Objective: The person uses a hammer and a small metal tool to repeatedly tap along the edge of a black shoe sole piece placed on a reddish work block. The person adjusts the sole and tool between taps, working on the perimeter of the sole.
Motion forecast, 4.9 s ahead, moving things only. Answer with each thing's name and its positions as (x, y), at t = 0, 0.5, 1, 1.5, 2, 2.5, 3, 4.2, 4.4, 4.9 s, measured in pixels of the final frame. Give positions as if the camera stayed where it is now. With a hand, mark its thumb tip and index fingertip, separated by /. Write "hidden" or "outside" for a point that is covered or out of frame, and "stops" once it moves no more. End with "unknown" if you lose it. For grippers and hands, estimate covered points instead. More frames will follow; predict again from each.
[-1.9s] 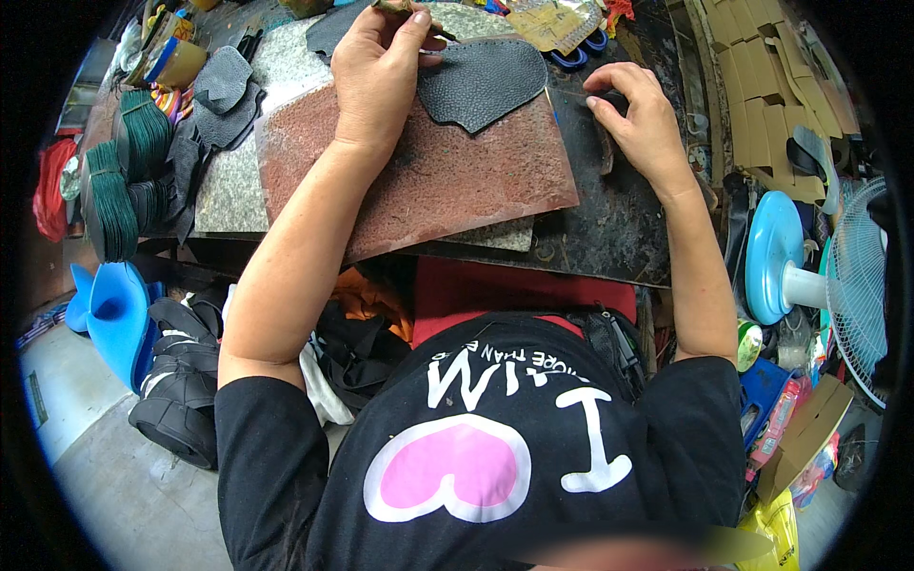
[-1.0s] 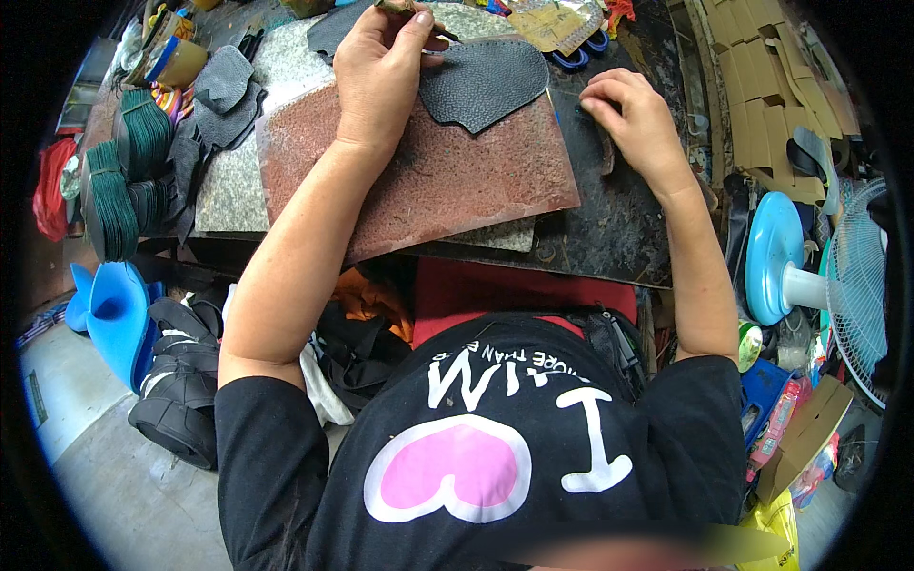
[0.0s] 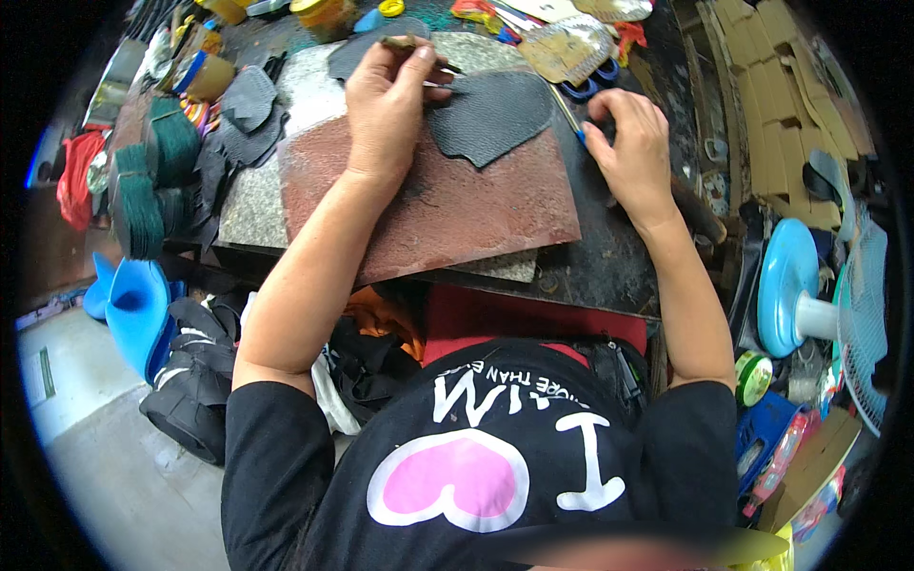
black leather sole piece: (490, 116) (491, 114) (491, 114) (491, 114) (487, 114) (484, 116) (488, 132) (482, 138) stops
small metal punch tool: (424, 54) (423, 50) (402, 45) (418, 44) (415, 42) (427, 49) (441, 51) (451, 65) (452, 38) (468, 53)
claw hammer with wooden handle: (685, 201) (685, 201) (685, 201) (685, 201) (685, 201) (685, 201) (685, 201) (644, 131) (586, 127) (585, 125)
left hand: (427, 48)/(431, 46) (424, 44)/(434, 45) (401, 36)/(411, 41) (419, 39)/(427, 41) (419, 38)/(423, 39) (434, 45)/(434, 46) (449, 51)/(448, 51) (457, 63)/(458, 61) (460, 38)/(463, 38) (473, 49)/(476, 50)
right hand: (591, 125)/(598, 113) (589, 124)/(594, 119) (644, 134)/(643, 112) (561, 105)/(564, 70) (555, 99)/(548, 61) (555, 94)/(554, 63) (548, 95)/(547, 64) (653, 155)/(650, 136) (608, 148)/(614, 117) (600, 148)/(607, 115)

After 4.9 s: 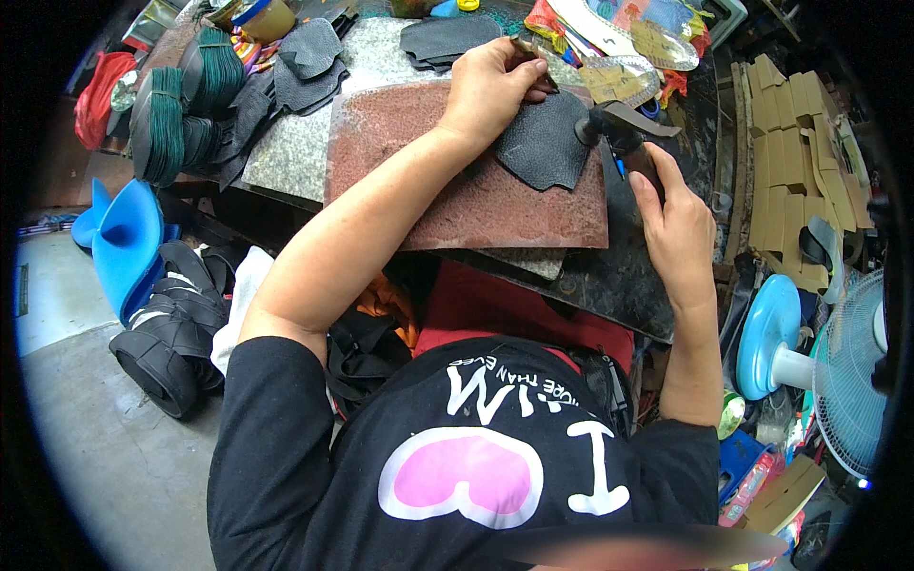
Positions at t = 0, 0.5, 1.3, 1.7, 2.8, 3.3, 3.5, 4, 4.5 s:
small metal punch tool: (536, 63) (567, 64) (540, 60) (565, 62) (541, 45) (539, 47) (540, 47) (544, 57) (552, 55)
claw hammer with wooden handle: (634, 150) (756, 85) (636, 141) (810, 105) (662, 171) (693, 207) stops
left hand: (542, 61)/(543, 62) (568, 73)/(563, 60) (549, 57)/(549, 59) (569, 71)/(562, 61) (547, 50)/(547, 47) (547, 52)/(546, 49) (548, 51)/(550, 49) (552, 56)/(553, 55) (562, 63)/(553, 55)
right hand: (636, 173)/(646, 148) (752, 133)/(748, 92) (638, 167)/(651, 138) (789, 143)/(764, 118) (649, 160)/(654, 143) (594, 108)/(598, 109) (595, 107)/(601, 107) (593, 107)/(604, 108) (647, 142)/(664, 121)

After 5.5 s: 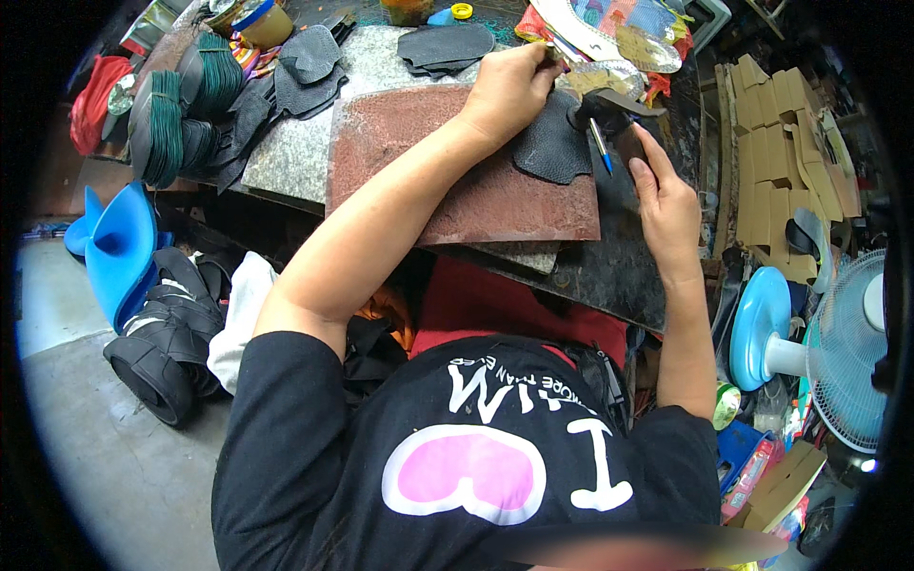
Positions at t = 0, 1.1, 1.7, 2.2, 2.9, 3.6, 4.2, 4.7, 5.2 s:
small metal punch tool: (551, 56) (515, 71) (515, 65) (520, 65) (524, 65) (525, 72) (527, 72) (538, 70) (577, 69)
claw hammer with wooden handle: (626, 136) (630, 123) (642, 127) (645, 128) (668, 166) (668, 166) (668, 166) (667, 153) (811, 158)
left hand: (553, 67)/(545, 59) (524, 64)/(526, 64) (523, 64)/(521, 63) (526, 56)/(532, 60) (533, 61)/(533, 62) (538, 69)/(535, 67) (534, 70)/(531, 68) (546, 78)/(540, 67) (574, 86)/(564, 74)
right hand: (638, 159)/(639, 131) (599, 160)/(615, 136) (604, 163)/(625, 138) (625, 156)/(639, 136) (596, 131)/(605, 106) (561, 128)/(576, 106) (559, 128)/(573, 108) (651, 158)/(670, 129) (806, 158)/(766, 130)

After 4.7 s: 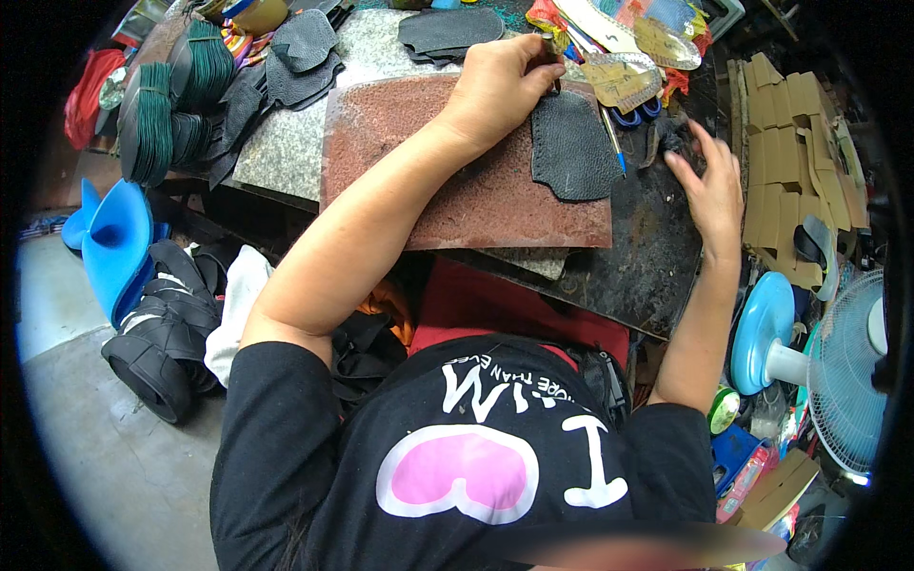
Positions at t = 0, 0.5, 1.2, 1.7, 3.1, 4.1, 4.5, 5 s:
small metal punch tool: (551, 60) (594, 62) (524, 41) (535, 52) (540, 53) (559, 59) (593, 63) (561, 52)
claw hammer with wooden handle: (683, 154) (839, 187) (643, 142) hidden (687, 164) (687, 152) (828, 167) (694, 149)
left hand: (559, 69)/(553, 56) (589, 79)/(580, 66) (530, 38)/(535, 41) (544, 52)/(541, 52) (550, 53)/(550, 52) (562, 69)/(556, 57) (587, 80)/(583, 66) (566, 67)/(559, 54)
right hand: (666, 158)/(686, 128) (833, 186)/(794, 148) (658, 169)/(661, 144) (640, 137)/(647, 114) (581, 123)/(593, 106) (679, 158)/(695, 134) (812, 165)/(791, 143) (693, 169)/(700, 143)

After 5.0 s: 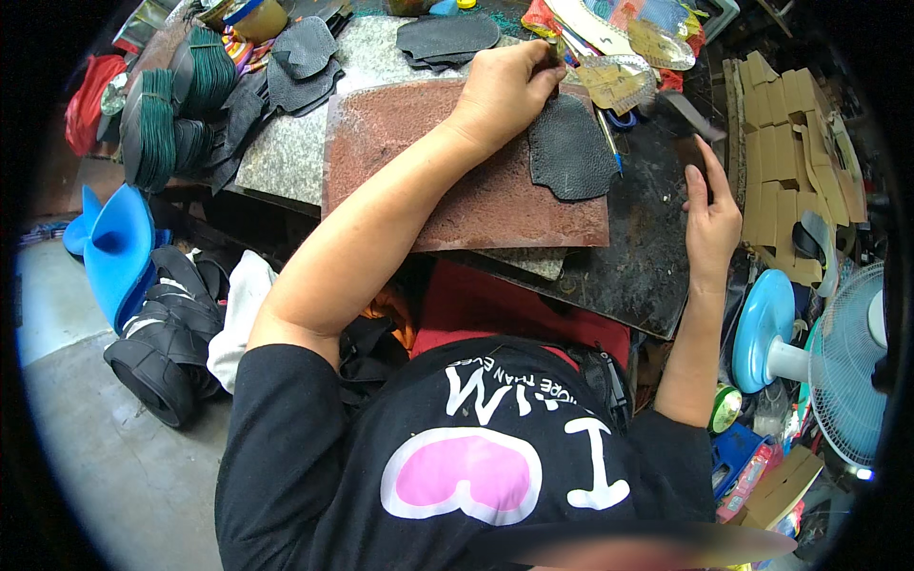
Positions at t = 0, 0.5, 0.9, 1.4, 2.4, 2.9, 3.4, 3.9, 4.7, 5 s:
black leather sole piece: (571, 148) (571, 148) (568, 145) (567, 147) (563, 151) (567, 139) (570, 140) (577, 142) (587, 130) (586, 135)
small metal punch tool: (556, 56) (553, 53) (539, 45) (544, 59) (534, 49) (528, 47) (529, 47) (506, 30) (512, 43) (517, 44)
left hand: (561, 70)/(554, 58) (557, 67)/(554, 58) (549, 56)/(547, 51) (555, 65)/(551, 62) (542, 52)/(538, 49) (537, 46)/(536, 50) (538, 47)/(537, 50) (523, 42)/(529, 47) (551, 76)/(528, 58) (549, 77)/(534, 62)
right hand: (688, 167)/(695, 142) (615, 114)/(612, 100) (586, 113)/(591, 112) (581, 111)/(589, 103) (583, 124)/(598, 119) (595, 127)/(602, 123) (595, 124)/(600, 120) (608, 119)/(602, 114) (619, 120)/(612, 114) (617, 123)/(610, 119)

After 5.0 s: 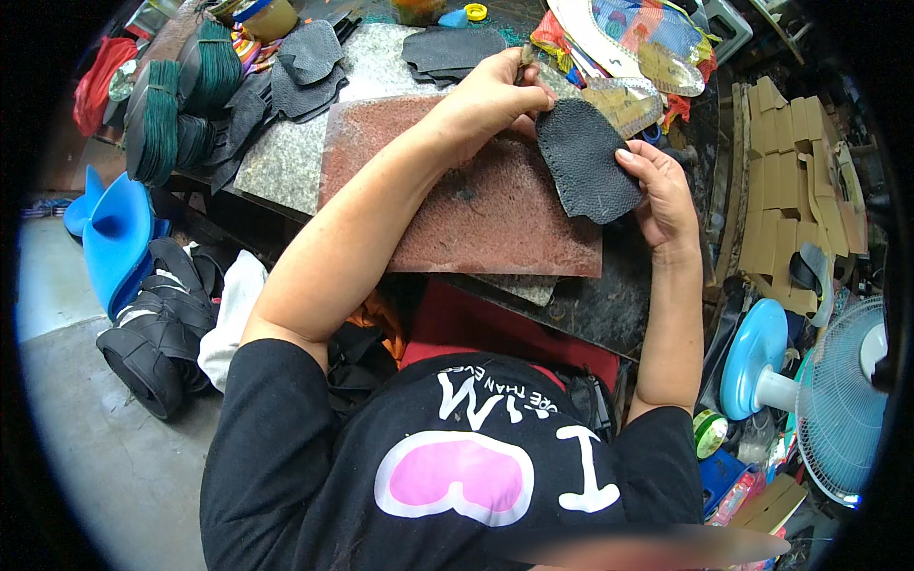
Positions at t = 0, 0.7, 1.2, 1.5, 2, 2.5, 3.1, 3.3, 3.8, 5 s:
small metal punch tool: (524, 63) (537, 54) (515, 73) (523, 78) (526, 84) (542, 82) (581, 98) (553, 84) (537, 80) (553, 82)
claw hammer with wooden handle: (686, 201) (686, 201) (686, 201) (686, 201) (686, 201) (679, 187) (668, 157) (643, 175) (629, 174) (669, 191)
left hand: (554, 99)/(540, 83) (545, 75)/(543, 68) (530, 81)/(530, 73) (535, 88)/(534, 80) (538, 93)/(535, 86) (548, 98)/(543, 83) (572, 108)/(571, 96) (553, 100)/(549, 87) (544, 91)/(546, 82) (553, 94)/(556, 82)
right hand: (620, 149)/(613, 145) (605, 160)/(601, 158) (598, 161)/(597, 154) (598, 164)/(597, 156) (596, 166)/(597, 158) (678, 198)/(696, 174) (676, 155)/(674, 132) (655, 180)/(661, 150) (638, 186)/(644, 165) (667, 183)/(673, 165)

